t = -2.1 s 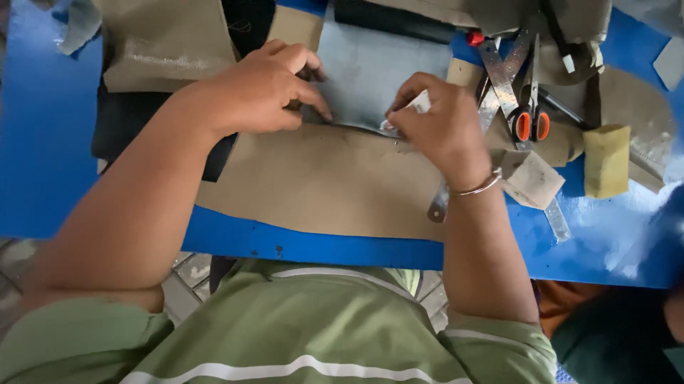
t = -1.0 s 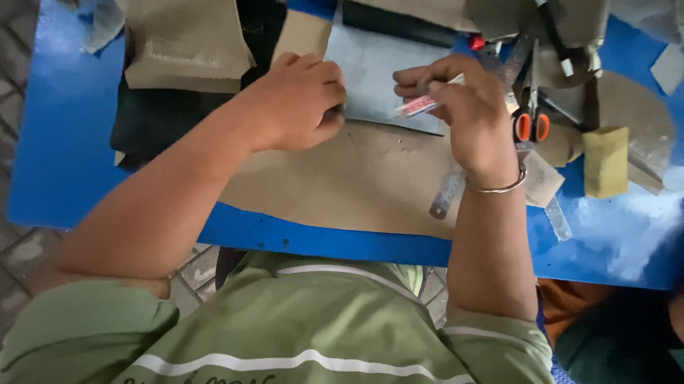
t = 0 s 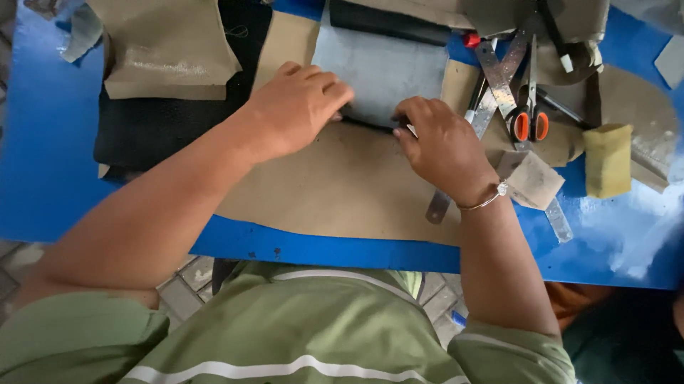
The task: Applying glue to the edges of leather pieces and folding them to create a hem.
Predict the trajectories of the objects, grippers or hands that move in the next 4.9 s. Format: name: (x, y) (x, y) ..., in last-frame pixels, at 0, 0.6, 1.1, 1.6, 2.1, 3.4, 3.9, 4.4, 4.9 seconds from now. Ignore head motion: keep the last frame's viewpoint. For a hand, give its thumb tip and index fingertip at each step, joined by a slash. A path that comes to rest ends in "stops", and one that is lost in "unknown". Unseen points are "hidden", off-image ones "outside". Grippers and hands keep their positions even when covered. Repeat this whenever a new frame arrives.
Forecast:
left hand: (328, 109)/(334, 108) (325, 116)/(343, 113) (306, 113)/(344, 114) (343, 135)/(330, 127) (334, 109)/(331, 134) (368, 137)/(377, 137) (371, 135)/(380, 136) (369, 131)/(372, 135) (361, 132)/(349, 140)
right hand: (399, 134)/(401, 118) (400, 137)/(397, 121) (398, 135)/(388, 128) (387, 135)/(386, 127) (387, 129)/(397, 134) (411, 141)/(410, 133) (423, 142)/(420, 131) (418, 135)/(413, 132) (413, 131)/(405, 141)

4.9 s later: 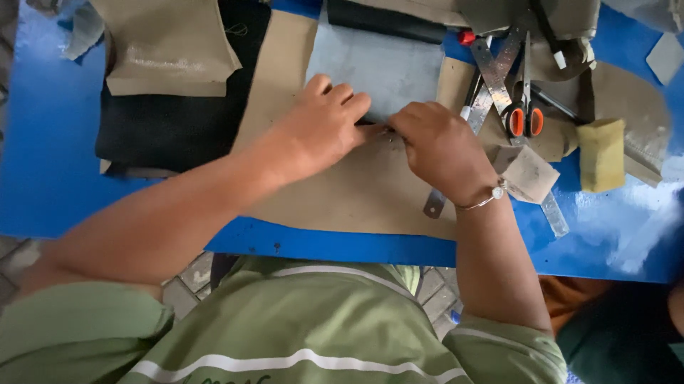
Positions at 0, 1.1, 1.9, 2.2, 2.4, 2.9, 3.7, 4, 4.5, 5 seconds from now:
left hand: (358, 128)/(347, 136) (307, 106)/(317, 114) (301, 114)/(317, 128) (310, 111)/(332, 122) (313, 110)/(324, 130) (347, 108)/(339, 113) (332, 101)/(341, 103) (314, 101)/(335, 108) (337, 117)/(339, 119) (306, 109)/(322, 122)
right hand: (409, 126)/(402, 137) (405, 140)/(380, 131) (384, 125)/(395, 137) (403, 125)/(396, 140) (398, 125)/(395, 138) (385, 132)/(390, 130) (394, 126)/(388, 125) (397, 118)/(387, 121) (395, 124)/(382, 110) (400, 122)/(393, 115)

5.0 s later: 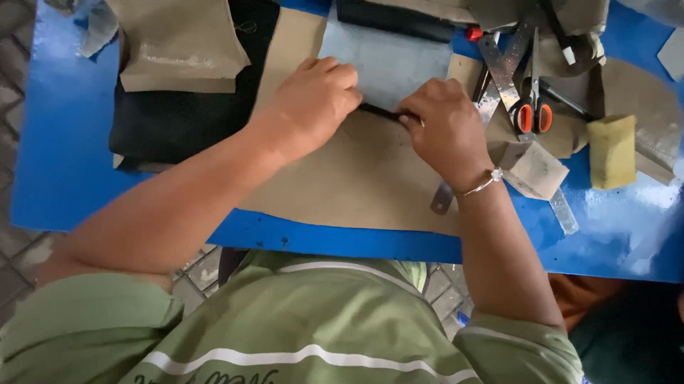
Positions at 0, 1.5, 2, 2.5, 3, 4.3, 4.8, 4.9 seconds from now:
black leather piece with grey backing: (387, 57) (384, 62) (383, 63) (385, 63) (380, 63) (389, 46) (361, 59) (367, 60)
small white and red glue tube: hidden hidden hidden hidden hidden (299, 78) (365, 88) (378, 90)
left hand: (314, 107)/(329, 119) (327, 111)/(323, 102) (320, 109)/(323, 109) (320, 123)/(340, 122) (388, 161)/(388, 114) (399, 179)/(371, 110) (393, 168)/(388, 110) (387, 170)/(390, 112)
right hand: (407, 119)/(400, 112) (407, 118)/(403, 112) (409, 117)/(404, 114) (409, 117)/(407, 113) (427, 125)/(428, 114) (288, 44)/(297, 70) (352, 59)/(359, 78) (374, 62)/(374, 86)

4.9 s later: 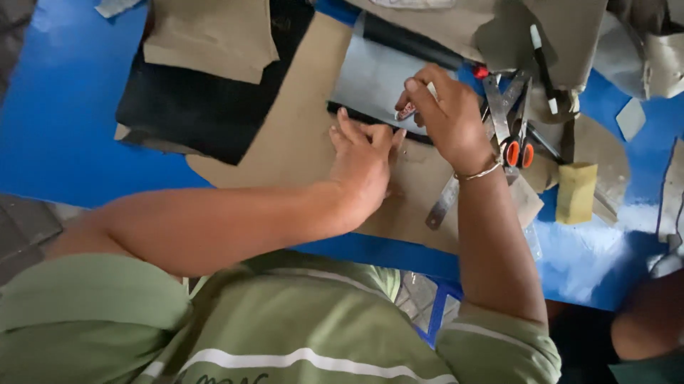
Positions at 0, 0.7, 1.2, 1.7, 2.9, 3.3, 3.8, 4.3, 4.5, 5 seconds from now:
black leather piece with grey backing: (389, 77) (399, 82) (403, 80) (405, 80) (410, 85) (410, 85) (410, 81) (412, 76) stops
left hand: (390, 182)/(402, 129) (396, 189)/(404, 127) (358, 140)/(381, 140) (353, 129)/(373, 134) (364, 122)/(377, 126) (367, 111)/(371, 127) (369, 120)/(374, 126) (356, 112)/(372, 119) (357, 111)/(383, 108) (362, 110)/(370, 119)
right hand: (411, 83)/(404, 104) (468, 100)/(467, 116) (419, 146)/(424, 131) (417, 148)/(419, 140) (414, 139)/(419, 142) (416, 139)/(414, 130) (414, 140)/(417, 132) (425, 130)/(424, 134) (429, 131)/(427, 136) (416, 135)/(422, 128)

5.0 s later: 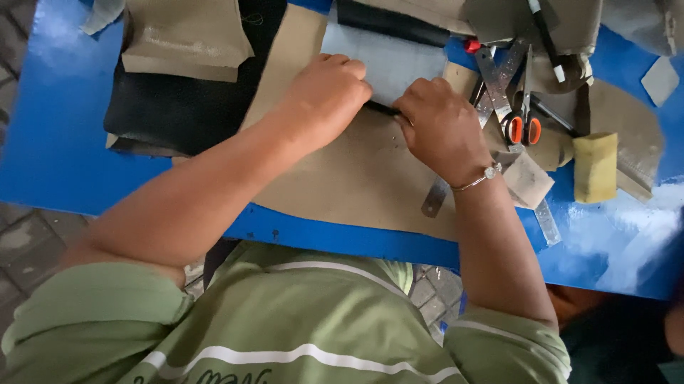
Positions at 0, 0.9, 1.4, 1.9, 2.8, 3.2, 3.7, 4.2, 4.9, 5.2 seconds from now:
black leather piece with grey backing: (385, 57) (385, 56) (384, 57) (384, 56) (380, 53) (375, 54) (344, 52) (372, 56) (411, 57) (366, 56)
small white and red glue tube: hidden hidden hidden hidden hidden hidden (317, 53) (403, 83) (319, 62) (378, 78)
left hand: (341, 100)/(350, 108) (325, 104)/(344, 106) (329, 100)/(343, 108) (323, 104)/(347, 102) (378, 129)/(392, 93) (378, 153)/(384, 101) (391, 159)/(368, 99) (390, 158)/(363, 98) (378, 156)/(373, 111) (372, 159)/(375, 98)
right hand: (397, 119)/(402, 112) (405, 109)/(409, 114) (413, 108)/(402, 109) (404, 112)/(405, 106) (406, 106)/(409, 100) (418, 72)/(418, 67) (317, 9)/(320, 32) (404, 53)/(404, 69) (307, 32)/(319, 46) (373, 54)/(381, 61)

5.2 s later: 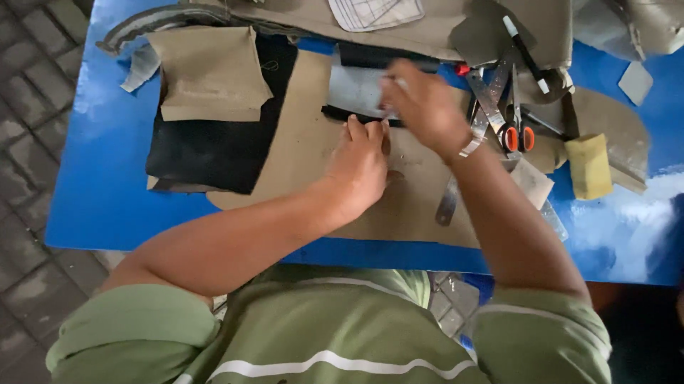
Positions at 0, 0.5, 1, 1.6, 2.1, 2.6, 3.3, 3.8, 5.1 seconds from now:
black leather piece with grey backing: (372, 85) (363, 83) (369, 84) (389, 90) (391, 94) (395, 97) (393, 98) (392, 100) (382, 98)
small white and red glue tube: (389, 103) hidden hidden hidden hidden hidden hidden hidden (405, 136)
left hand: (385, 176)/(384, 120) (384, 167)/(379, 126) (381, 160)/(370, 131) (376, 138)/(377, 129) (365, 150)/(366, 142) (366, 147)/(357, 142) (363, 147)/(363, 151) (390, 193)/(380, 147) (392, 216)/(380, 154)
right hand: (384, 84)/(389, 89) (368, 82)/(374, 80) (377, 90)/(380, 83) (412, 126)/(416, 124) (414, 157)/(420, 144) (416, 159)/(418, 147) (420, 153)/(410, 149) (415, 145)/(415, 149) (398, 110)/(395, 110)

